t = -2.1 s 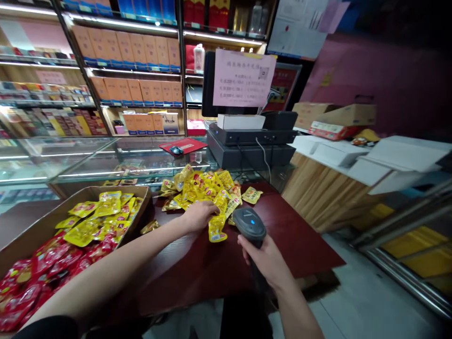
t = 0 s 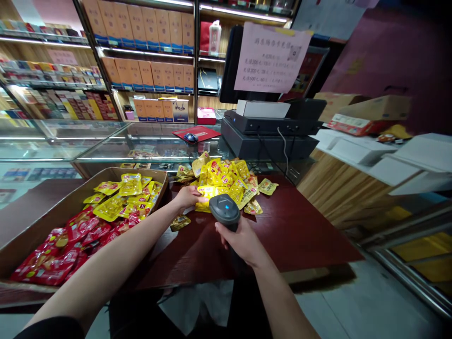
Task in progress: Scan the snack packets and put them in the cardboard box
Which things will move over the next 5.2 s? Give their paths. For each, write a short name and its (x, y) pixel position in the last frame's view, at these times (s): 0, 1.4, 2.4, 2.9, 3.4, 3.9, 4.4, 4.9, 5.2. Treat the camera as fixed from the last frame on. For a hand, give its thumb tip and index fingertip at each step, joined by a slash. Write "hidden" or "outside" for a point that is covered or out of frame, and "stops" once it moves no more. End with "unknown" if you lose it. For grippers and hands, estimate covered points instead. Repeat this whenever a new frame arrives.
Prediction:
gray handheld barcode scanner: (226, 216) (219, 209) (269, 221) (240, 223) (231, 225) (229, 224) (230, 223) (225, 219) (205, 217)
yellow snack packet: hidden hidden (232, 187) (205, 196) (204, 206) (207, 201) (208, 200) (184, 179) (124, 170)
left hand: (211, 203)/(205, 195) (164, 164)/(159, 162) (234, 198)/(230, 185) (210, 206)/(202, 200) (212, 207)/(206, 202) (211, 212)/(211, 204) (210, 213)/(212, 204) (190, 187)/(189, 181) (129, 168)/(126, 163)
right hand: (214, 223)/(219, 222) (207, 216)/(214, 217) (258, 223)/(262, 228) (229, 229)/(235, 230) (221, 232)/(227, 233) (219, 232)/(225, 232) (219, 232)/(224, 234) (212, 227)/(220, 228) (193, 228)/(200, 228)

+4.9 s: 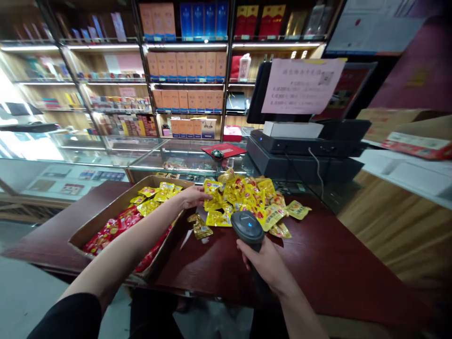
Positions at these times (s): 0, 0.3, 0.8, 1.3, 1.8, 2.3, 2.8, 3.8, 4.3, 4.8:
gray handheld barcode scanner: (249, 234) (229, 229) (239, 231) (268, 242) (257, 244) (255, 241) (254, 241) (240, 230) (240, 231) (288, 245)
yellow snack packet: (211, 191) (165, 179) hidden hidden hidden hidden hidden hidden hidden hidden
yellow snack packet: (218, 218) (218, 218) (218, 218) (225, 218) (224, 223) (235, 214) (234, 216) (177, 177) hidden hidden
left hand: (216, 200)/(215, 194) (169, 178)/(166, 174) (197, 188)/(195, 183) (226, 214)/(224, 208) (224, 228)/(222, 219) (235, 225)/(231, 212) (233, 226)/(230, 214) (185, 182)/(181, 175) (194, 188)/(190, 180) (252, 213)/(253, 203)
right hand: (235, 240)/(243, 243) (217, 237)/(224, 239) (228, 238)/(234, 238) (256, 245)/(261, 247) (247, 249)/(252, 251) (244, 247)/(250, 250) (244, 247)/(249, 250) (226, 237)/(234, 237) (229, 238)/(235, 238) (276, 247)/(281, 251)

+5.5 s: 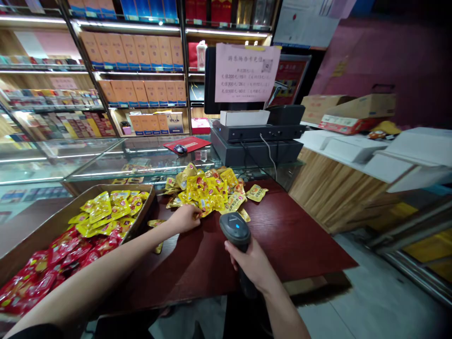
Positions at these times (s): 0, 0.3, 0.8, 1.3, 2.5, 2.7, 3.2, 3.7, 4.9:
gray handheld barcode scanner: (235, 234) (221, 239) (204, 249) (202, 250) (179, 238) (183, 236) (227, 236) (242, 238) (201, 252)
yellow snack packet: (203, 208) (189, 211) (189, 205) (189, 207) hidden hidden hidden hidden hidden
yellow snack packet: hidden hidden hidden hidden hidden hidden (195, 211) (212, 217) (190, 210)
left hand: (198, 220)/(202, 219) (193, 212)/(191, 212) (192, 209)/(193, 204) (193, 211)/(193, 206) (102, 175)/(104, 173) (131, 184)/(131, 181) (204, 202)/(201, 199) (215, 222)/(216, 214) (196, 214)/(195, 205)
right hand: (225, 241)/(231, 243) (210, 247)/(217, 247) (194, 261)/(199, 255) (192, 262)/(197, 257) (164, 252)/(174, 244) (170, 251)/(179, 245) (216, 244)/(222, 244) (230, 245)/(237, 245) (191, 264)/(197, 259)

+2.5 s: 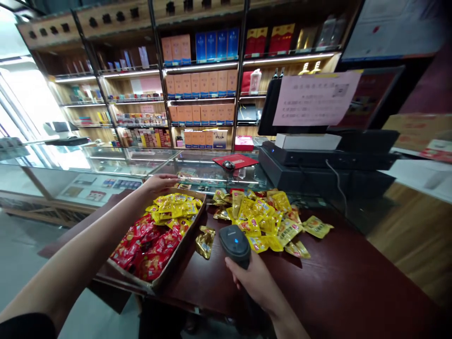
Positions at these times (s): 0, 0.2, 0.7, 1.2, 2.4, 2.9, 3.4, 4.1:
gray handheld barcode scanner: (236, 250) (240, 250) (285, 265) (303, 274) (256, 272) (254, 272) (251, 262) (256, 259)
yellow snack packet: hidden hidden (246, 229) (260, 239) (241, 225) (241, 224) (223, 205) hidden
left hand: (181, 181)/(178, 179) (198, 191)/(195, 188) (257, 222)/(251, 217) (264, 246)/(264, 237) (250, 231)/(245, 223) (249, 231)/(245, 223) (230, 205)/(225, 201) (224, 197)/(216, 194)
right hand: (223, 258)/(230, 255) (229, 259)/(235, 257) (273, 269)/(279, 272) (290, 276)/(296, 280) (245, 281)/(250, 278) (244, 282)/(249, 279) (239, 270)/(246, 269) (243, 267)/(250, 266)

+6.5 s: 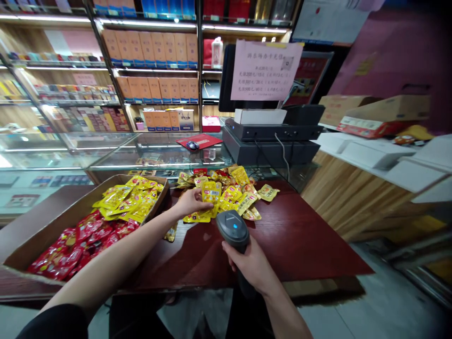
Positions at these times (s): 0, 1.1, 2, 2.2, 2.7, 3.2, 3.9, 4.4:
gray handheld barcode scanner: (233, 234) (223, 231) (249, 231) (253, 231) (253, 231) (247, 231) (247, 231) (209, 227)
yellow snack packet: hidden hidden (233, 210) (233, 210) (232, 212) (228, 216) (220, 211) (95, 187)
left hand: (215, 207)/(211, 198) (189, 183)/(182, 181) (220, 210)/(218, 202) (227, 215)/(223, 207) (230, 214)/(222, 206) (232, 212)/(221, 208) (226, 209)/(219, 204) (128, 173)/(123, 170)
right hand: (221, 241)/(227, 241) (211, 241)/(219, 239) (240, 235)/(244, 239) (243, 235)/(247, 238) (243, 236)/(248, 239) (236, 237)/(241, 237) (235, 236)/(241, 237) (196, 237)/(205, 235)

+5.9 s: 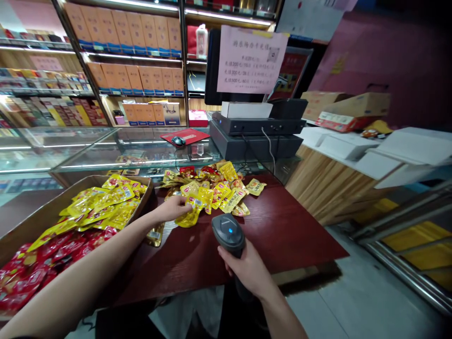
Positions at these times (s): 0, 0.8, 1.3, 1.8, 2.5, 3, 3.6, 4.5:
gray handheld barcode scanner: (230, 239) (221, 237) (226, 236) (198, 235) (240, 233) (245, 231) (247, 236) (216, 238)
yellow snack packet: (189, 213) (199, 210) (194, 196) (73, 186) hidden hidden hidden hidden
yellow snack packet: hidden hidden hidden hidden hidden hidden (209, 203) (195, 207)
left hand: (194, 210)/(188, 214) (203, 220)/(204, 212) (199, 206)/(198, 201) (89, 169)/(86, 160) (197, 196)/(198, 191) (212, 206)/(214, 192) (206, 205)/(210, 202) (199, 224)/(199, 218)
right hand: (218, 246)/(224, 246) (211, 247)/(216, 245) (214, 246)/(221, 244) (184, 251)/(194, 243) (228, 240)/(235, 240) (234, 237)/(240, 239) (236, 242)/(242, 242) (206, 249)/(212, 249)

